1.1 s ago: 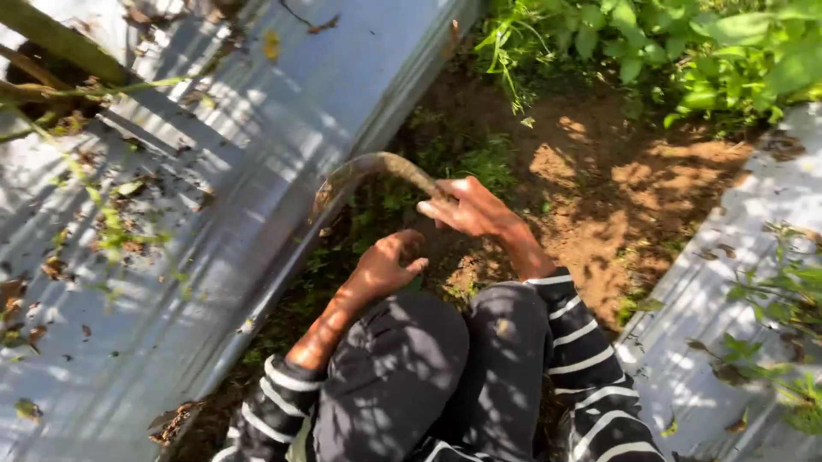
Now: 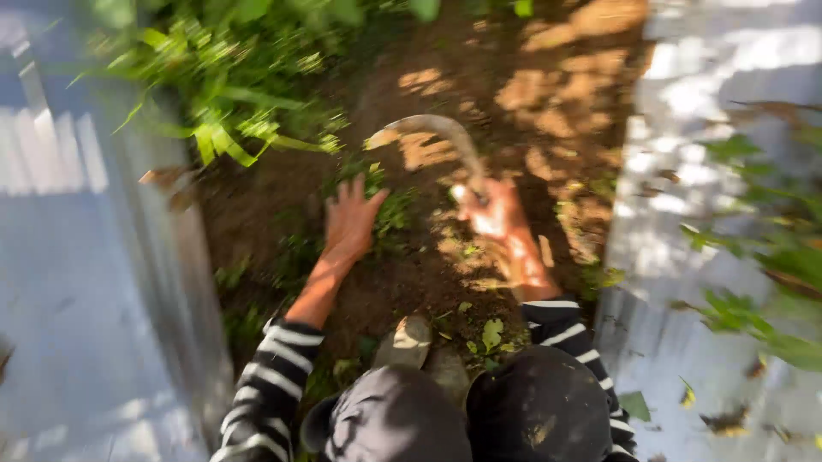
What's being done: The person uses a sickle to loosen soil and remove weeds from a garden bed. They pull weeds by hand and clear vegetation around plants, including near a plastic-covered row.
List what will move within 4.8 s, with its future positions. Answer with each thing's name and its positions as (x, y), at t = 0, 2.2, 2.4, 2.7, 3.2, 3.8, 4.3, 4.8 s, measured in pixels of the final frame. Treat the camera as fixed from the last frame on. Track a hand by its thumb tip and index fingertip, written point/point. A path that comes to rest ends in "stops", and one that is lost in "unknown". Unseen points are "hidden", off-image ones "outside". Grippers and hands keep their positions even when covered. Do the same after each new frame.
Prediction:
curved sickle with wooden handle: (455, 136) (646, 105) (630, 68) (576, 78) (565, 78) (669, 86) (558, 80) (579, 82)
clump of small fine-leaved weeds: (385, 212) (512, 70) (544, 21) (537, 52) (511, 79) (510, 91) (520, 73) (507, 78)
left hand: (358, 233)/(385, 191) (484, 58)/(512, 47) outside (493, 21)/(526, 3) (507, 34)/(538, 31) (480, 69)/(517, 59) (485, 51)/(510, 61) (468, 61)/(496, 66)
right hand: (461, 196)/(463, 198) (558, 128)/(546, 142) (558, 94)/(537, 118) (527, 108)/(522, 119) (521, 109)/(515, 122) (545, 115)/(540, 120) (510, 119)/(510, 125) (518, 125)/(516, 131)

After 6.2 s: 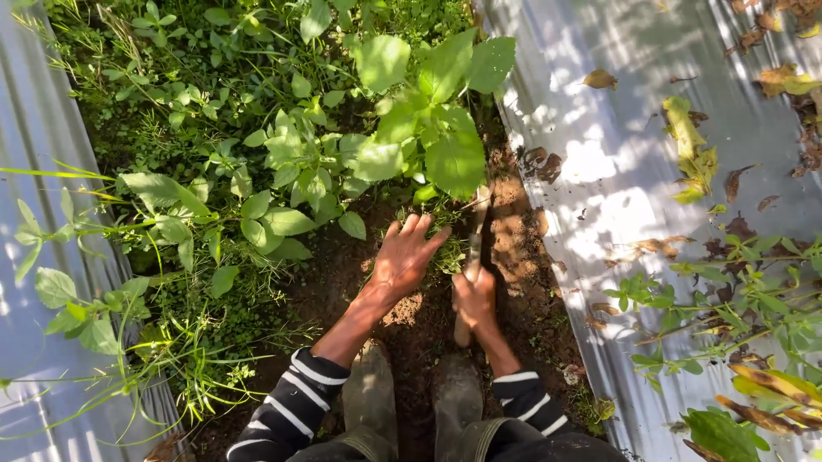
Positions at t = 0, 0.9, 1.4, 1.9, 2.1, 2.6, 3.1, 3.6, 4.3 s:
curved sickle with wooden handle: (477, 237) (493, 243) (500, 259) (563, 239) (498, 258) (518, 242) (578, 196) (514, 191) (575, 172)
tall broad-leaved weed: (430, 109) (328, 191) (318, 193) (325, 199) (325, 192) (323, 189) (319, 195) (323, 194) (327, 191)
clump of small fine-leaved weeds: (446, 250) (421, 222) (413, 230) (423, 234) (422, 230) (423, 230) (417, 233) (425, 235) (432, 231)
left hand: (421, 246)/(442, 234) (402, 207)/(413, 182) (397, 236)/(406, 198) (404, 225)/(412, 203) (401, 227)/(412, 200) (400, 232)/(412, 201) (392, 240)/(408, 210) (400, 229)/(407, 208) (404, 227)/(416, 208)
right hand: (462, 275)/(460, 275) (470, 292)/(471, 298) (474, 305)/(473, 313) (491, 296)/(488, 300) (472, 311)/(471, 319) (479, 298)/(477, 301) (491, 263)/(493, 264) (473, 256)/(473, 254) (462, 273)/(464, 277)

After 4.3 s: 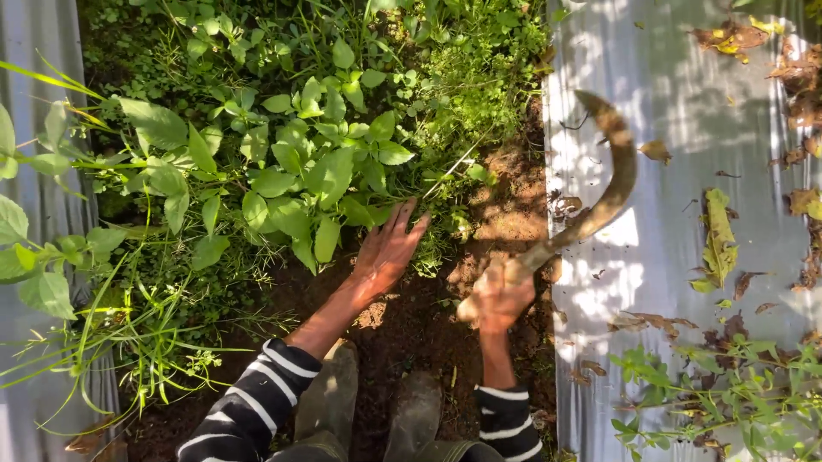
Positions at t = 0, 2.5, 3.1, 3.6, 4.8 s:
curved sickle with wooden handle: (588, 222) (506, 145) (508, 173) (500, 192) (502, 241)
left hand: (406, 232)/(423, 216) (410, 248)/(422, 216) (395, 245)/(418, 216) (393, 250)/(420, 221) (392, 254)/(420, 235)
right hand: (453, 292)/(454, 297) (493, 249)/(491, 224) (464, 230)/(467, 229) (454, 257)/(459, 251) (456, 288)/(454, 292)

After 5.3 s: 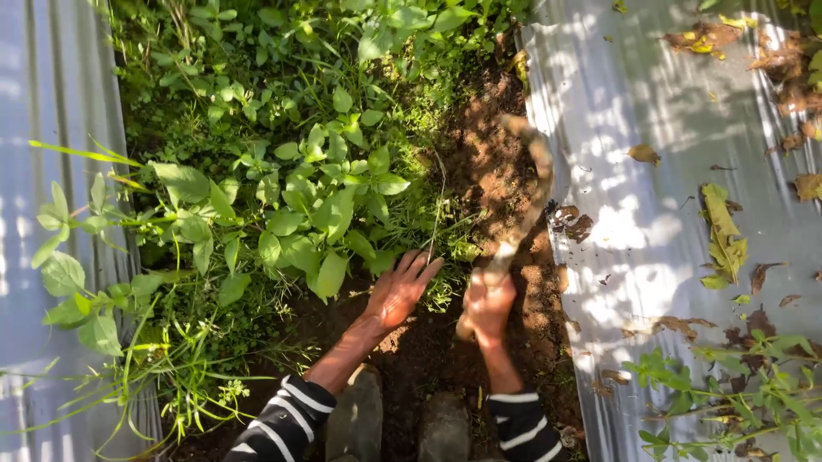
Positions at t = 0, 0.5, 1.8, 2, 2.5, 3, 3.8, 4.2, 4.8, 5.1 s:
curved sickle with wooden handle: (524, 225) (497, 195) (486, 192) (493, 181) (483, 164) (483, 183) (480, 255) (458, 290) (501, 291) (515, 282)
tall broad-leaved weed: (340, 216) (338, 205) (332, 207) (332, 210) (336, 208) (341, 205) (340, 219) (344, 204) (350, 211) (347, 192)
clump of small fine-leaved weeds: (441, 280) (443, 275) (433, 270) (428, 270) (436, 271) (440, 269) (438, 277) (441, 271) (441, 290) (437, 307)
left hand: (432, 313)/(435, 273) (414, 285)/(450, 253) (407, 286)/(431, 250) (406, 288)/(430, 250) (414, 285)/(438, 248) (419, 282)/(440, 246) (434, 310)/(433, 252) (415, 244)/(444, 219) (424, 276)/(424, 248) (425, 277)/(425, 256)
right hand: (494, 276)/(483, 277) (467, 248)/(464, 255) (482, 265)/(475, 260) (470, 231)/(466, 234) (474, 221)/(475, 216) (474, 240)/(469, 237) (453, 311)/(456, 314) (446, 345)/(449, 348) (470, 339)/(470, 346) (480, 330)/(483, 330)

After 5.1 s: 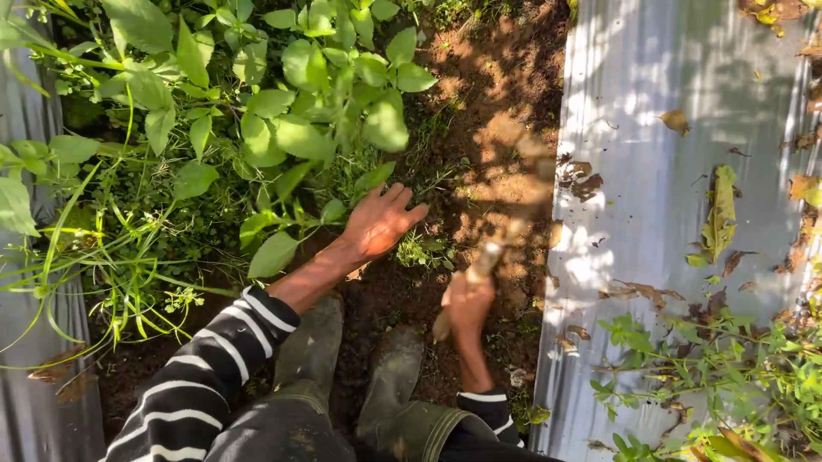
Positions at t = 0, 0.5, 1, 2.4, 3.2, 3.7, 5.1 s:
curved sickle with wooden handle: (503, 237) (481, 208) (527, 197) (509, 186) (513, 241) (509, 243) (420, 215)
tall broad-leaved weed: (340, 100) (355, 88) (357, 93) (356, 82) (353, 87) (362, 101) (365, 99)
clump of small fine-leaved weeds: (417, 249) (409, 243) (411, 246) (410, 243) (427, 212) (401, 266) (366, 248)
left hand: (409, 215)/(418, 193) (406, 212)/(408, 201) (405, 215)/(420, 187) (398, 215)/(423, 198) (391, 187)/(453, 171) (386, 240)/(404, 245) (335, 236)/(356, 220)
right hand: (458, 279)/(460, 279) (444, 260)/(443, 260) (458, 248)/(461, 238) (458, 245)/(459, 241) (462, 285)/(462, 293) (458, 289)/(461, 296) (407, 269)/(407, 274)

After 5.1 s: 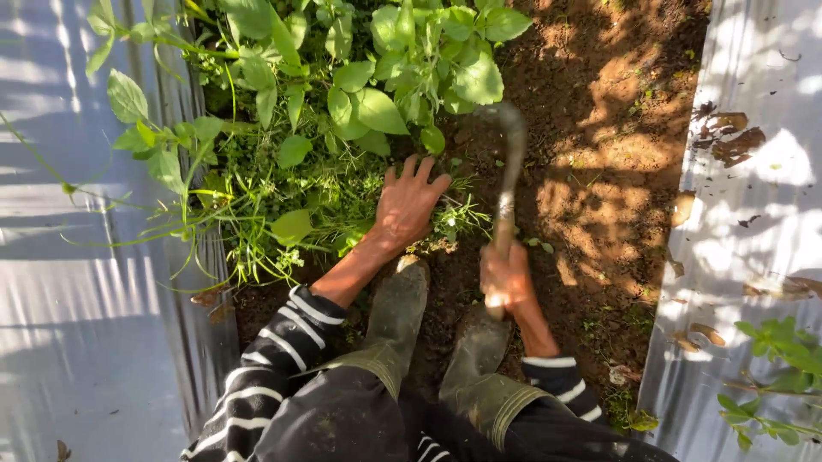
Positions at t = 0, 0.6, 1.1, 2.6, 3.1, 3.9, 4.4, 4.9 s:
curved sickle with wooden handle: (510, 182) (540, 156) (494, 172) (473, 156) (529, 105) (479, 147) (520, 155) (539, 125)
clump of small fine-leaved weeds: (447, 216) (429, 229) (421, 230) (424, 242) (427, 239) (423, 224) (424, 233) (423, 232)
left hand: (417, 203)/(438, 187) (394, 231)/(420, 192) (396, 219)/(413, 204) (414, 226)/(432, 197) (414, 213)/(435, 192) (404, 237)/(404, 193) (393, 228)/(402, 217) (389, 233)/(395, 222)
right hand: (493, 239)/(493, 245) (493, 228)/(494, 227) (483, 219)/(474, 243) (486, 201)/(473, 225) (502, 169)/(488, 187) (476, 187)/(468, 215) (496, 202)/(477, 217) (501, 186)/(487, 195)

